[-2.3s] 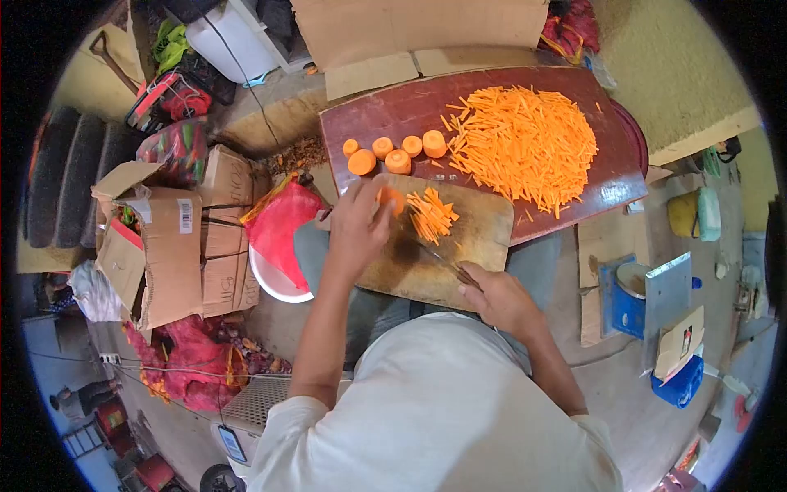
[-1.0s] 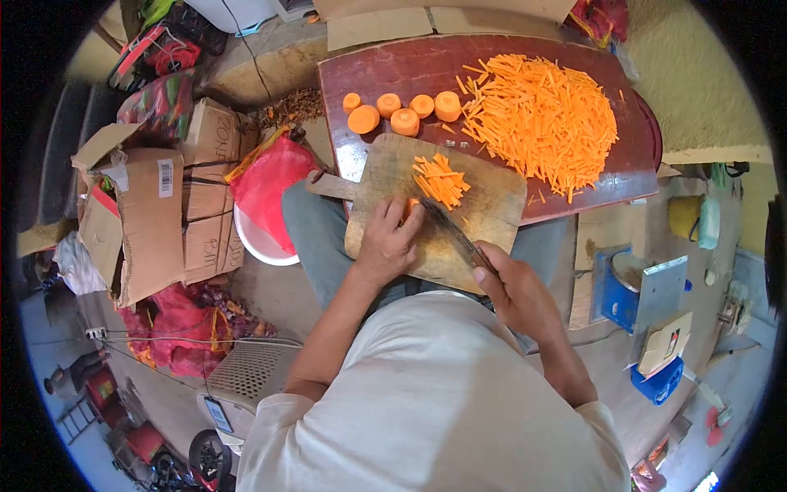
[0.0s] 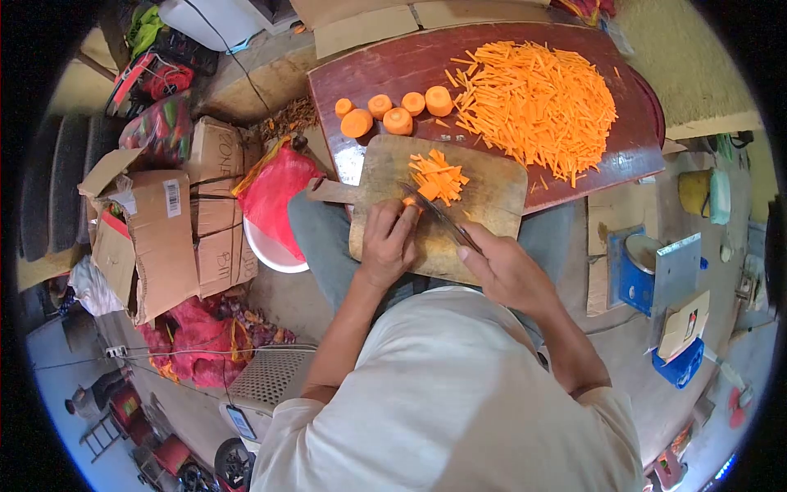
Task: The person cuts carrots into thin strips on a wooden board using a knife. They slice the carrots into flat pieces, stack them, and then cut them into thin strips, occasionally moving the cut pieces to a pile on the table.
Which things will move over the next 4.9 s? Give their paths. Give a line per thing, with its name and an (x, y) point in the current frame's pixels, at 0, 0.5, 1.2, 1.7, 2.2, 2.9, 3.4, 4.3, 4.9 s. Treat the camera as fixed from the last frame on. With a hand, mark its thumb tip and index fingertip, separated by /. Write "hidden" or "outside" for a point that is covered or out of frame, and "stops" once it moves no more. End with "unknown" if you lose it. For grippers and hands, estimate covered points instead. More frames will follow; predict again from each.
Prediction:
kitchen knife: (445, 220) (440, 212) (413, 195) (429, 208) (423, 206) (430, 212) (425, 205) (419, 204) (405, 205)
right hand: (462, 251)/(459, 230) (463, 246)/(459, 221) (430, 219)/(425, 209) (453, 236)/(444, 221) (443, 237)/(438, 220) (453, 244)/(448, 224) (447, 237)/(441, 216) (441, 231)/(444, 230) (421, 232)/(428, 231)

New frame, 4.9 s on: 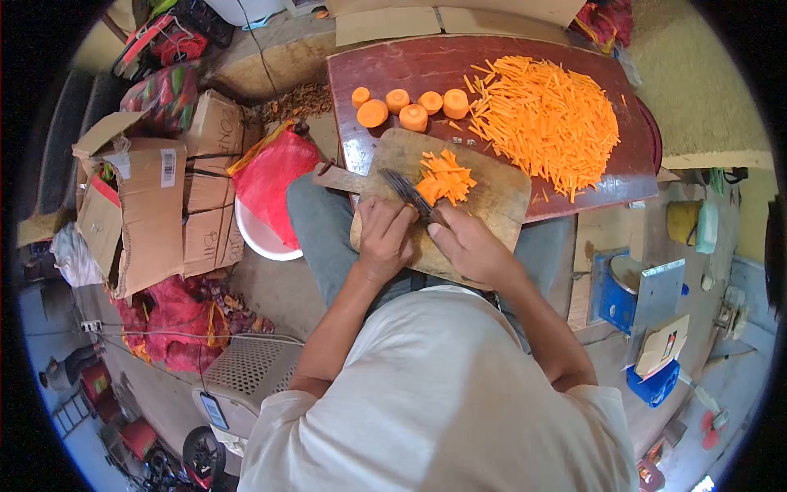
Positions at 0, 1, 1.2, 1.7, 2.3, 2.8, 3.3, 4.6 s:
kitchen knife: (417, 199) (480, 217) (479, 213) (488, 220) (492, 231) (475, 236) (451, 228) (451, 238)
carrot chunk: (409, 204) (428, 183) (433, 184) (433, 184) (436, 182) (421, 210) stops
stack of flat carrot slices: (428, 188) (405, 167) (407, 163) (413, 155) (419, 145) (414, 151) stops
left hand: (407, 225)/(413, 210) (421, 202)/(424, 174) (416, 191)/(419, 163) (430, 151)/(442, 127) (432, 195)/(431, 177) (425, 222)/(418, 200) (425, 228)/(424, 215) (423, 235)/(426, 215)
right hand: (431, 227)/(437, 227) (492, 251)/(489, 241) (490, 249)/(489, 236) (495, 253)/(497, 238) (499, 260)/(500, 249) (492, 272)/(493, 259) (467, 258)/(469, 254) (462, 265)/(469, 255)

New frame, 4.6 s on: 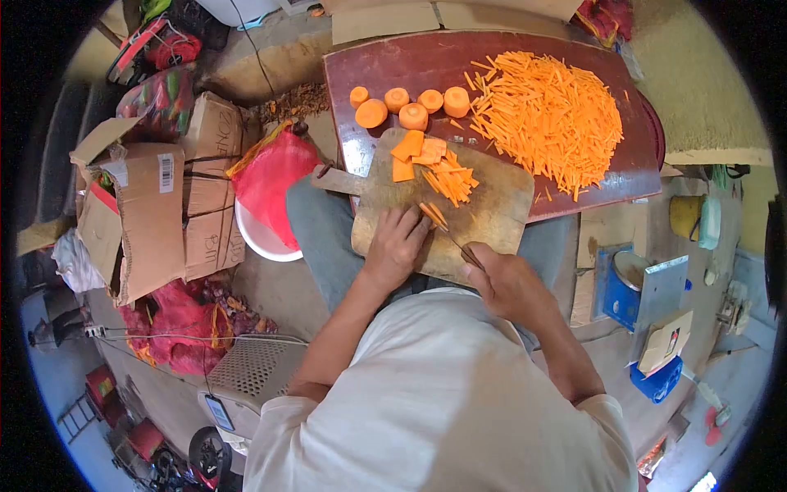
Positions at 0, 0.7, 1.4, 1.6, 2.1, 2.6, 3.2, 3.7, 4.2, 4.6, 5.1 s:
kitchen knife: (454, 241) (447, 235) (444, 230) (447, 234) (444, 234) (435, 232) (440, 243) (455, 240) (465, 223) (485, 220) (483, 206)
stack of flat carrot slices: (414, 151) (414, 151) (414, 151) (414, 151) (414, 151) (414, 151) (414, 151) (414, 151) (421, 151) (431, 148) (432, 148)
small bunch of carrot strips: (453, 180) (453, 180) (453, 180) (453, 180) (453, 180) (453, 180) (453, 180) (453, 180) (455, 180) (472, 174) (474, 168)
left hand: (425, 237)/(428, 217) (422, 238)/(425, 220) (422, 235)/(424, 220) (422, 234)/(424, 220) (419, 238)/(424, 220) (418, 237)/(421, 222) (415, 235)/(416, 222) (420, 228)/(419, 218) (416, 183)/(418, 158) (422, 164)/(432, 142) (421, 166)/(431, 144)
right hand: (465, 268)/(472, 258) (459, 265)/(466, 254) (457, 260)/(466, 251) (459, 262)/(466, 253) (456, 261)/(465, 253) (446, 255)/(457, 245) (450, 267)/(461, 257) (466, 272)/(474, 262) (479, 253)/(484, 250) (496, 253)/(501, 252) (494, 228)/(495, 232)

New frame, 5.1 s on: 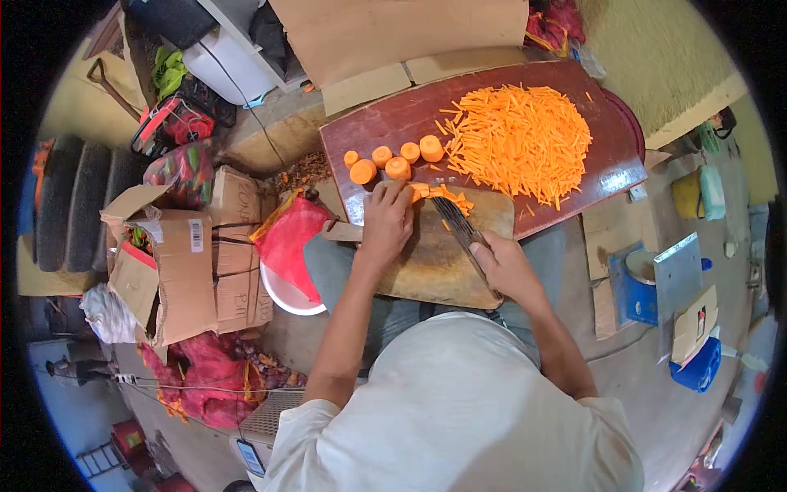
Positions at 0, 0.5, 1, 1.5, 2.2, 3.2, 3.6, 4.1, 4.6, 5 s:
kitchen knife: (462, 230) (465, 238) (464, 216) (454, 232) (475, 206) (459, 245) (465, 251) (450, 228) (438, 227) (442, 233)
stack of flat carrot slices: (416, 192) (416, 198) (420, 239) (418, 241) (411, 240) (428, 235) (432, 232) (432, 232) (398, 226) (395, 227)
small bunch of carrot strips: (451, 200) (457, 208) (457, 194) (455, 200) (470, 182) hidden hidden hidden hidden hidden
left hand: (407, 208)/(411, 188) (412, 217)/(414, 195) (416, 259)/(423, 237) (423, 265)/(419, 239) (421, 266)/(408, 241) (428, 266)/(435, 238) (438, 257)/(444, 236) stops
right hand: (474, 246)/(479, 251) (482, 263)/(487, 262) (475, 241)/(481, 237) (463, 256)/(468, 247) (485, 228)/(489, 222) (469, 270)/(471, 266) (478, 279)/(478, 268) (464, 254)/(467, 249) (451, 254)/(455, 244) (455, 260)/(459, 250)

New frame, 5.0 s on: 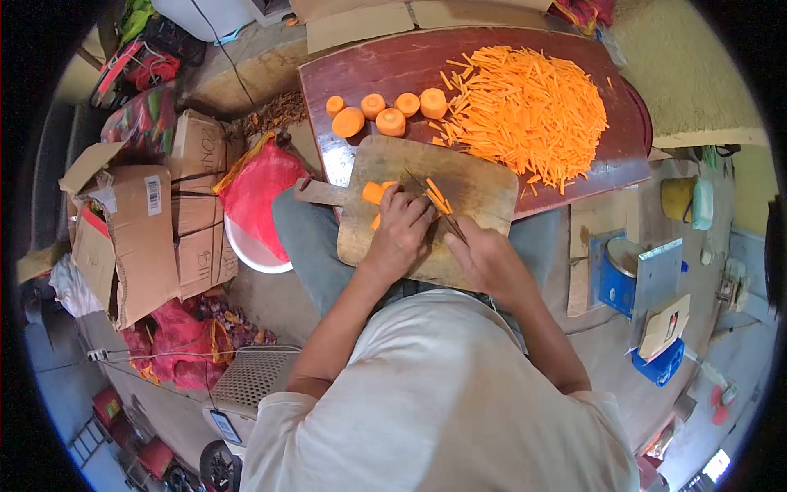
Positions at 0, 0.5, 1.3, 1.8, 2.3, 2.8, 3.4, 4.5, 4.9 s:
kitchen knife: (439, 207) (436, 205) (466, 219) (470, 223) (473, 230) (462, 232) (458, 220) stops
stack of flat carrot slices: (382, 192) (379, 193) (379, 193) (380, 193) (380, 193) (380, 192) (379, 194) (417, 210) (418, 208)
left hand: (426, 231)/(435, 211) (421, 232)/(430, 210) (425, 226)/(432, 205) (424, 226)/(434, 206) (423, 222)/(433, 204) (427, 224)/(433, 206) (424, 226)/(432, 204) (418, 230)/(423, 215) (406, 230)/(420, 210)
right hand: (452, 241)/(457, 229) (447, 236)/(457, 232) (474, 241)/(477, 234) (481, 251)/(486, 246) (486, 256)/(490, 255) (475, 262)/(479, 256) (473, 249)/(478, 244) stops

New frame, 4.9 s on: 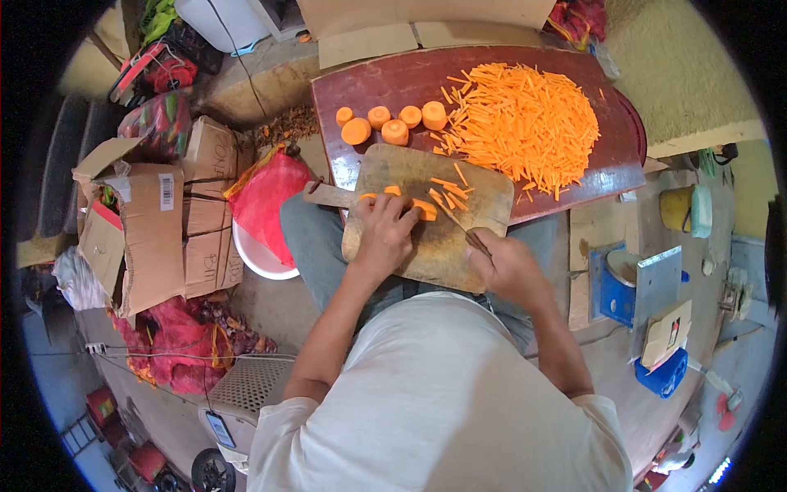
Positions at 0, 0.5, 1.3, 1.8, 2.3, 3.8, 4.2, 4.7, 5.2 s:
kitchen knife: (459, 224) (457, 232) (448, 231) (443, 227) (435, 217) (473, 203) (458, 217) (460, 223) (454, 221)
stack of flat carrot slices: (419, 210) (390, 195) (388, 196) (387, 197) (387, 196) (394, 204) (415, 203) (443, 218) (441, 219)
left hand: (407, 231)/(421, 212) (420, 230)/(430, 212) (419, 230)/(424, 210) (415, 230)/(422, 209) (414, 228)/(421, 208) (399, 214)/(395, 180) (419, 213)/(414, 186) (442, 233)/(440, 218) (442, 236)/(443, 218)
right hand: (471, 251)/(475, 243) (472, 265)/(476, 253) (455, 256)/(462, 247) (450, 253)/(460, 248) (451, 244)/(459, 240) (484, 229)/(488, 231) (471, 245)/(477, 245) (468, 250)/(475, 248) (462, 247)/(468, 240)

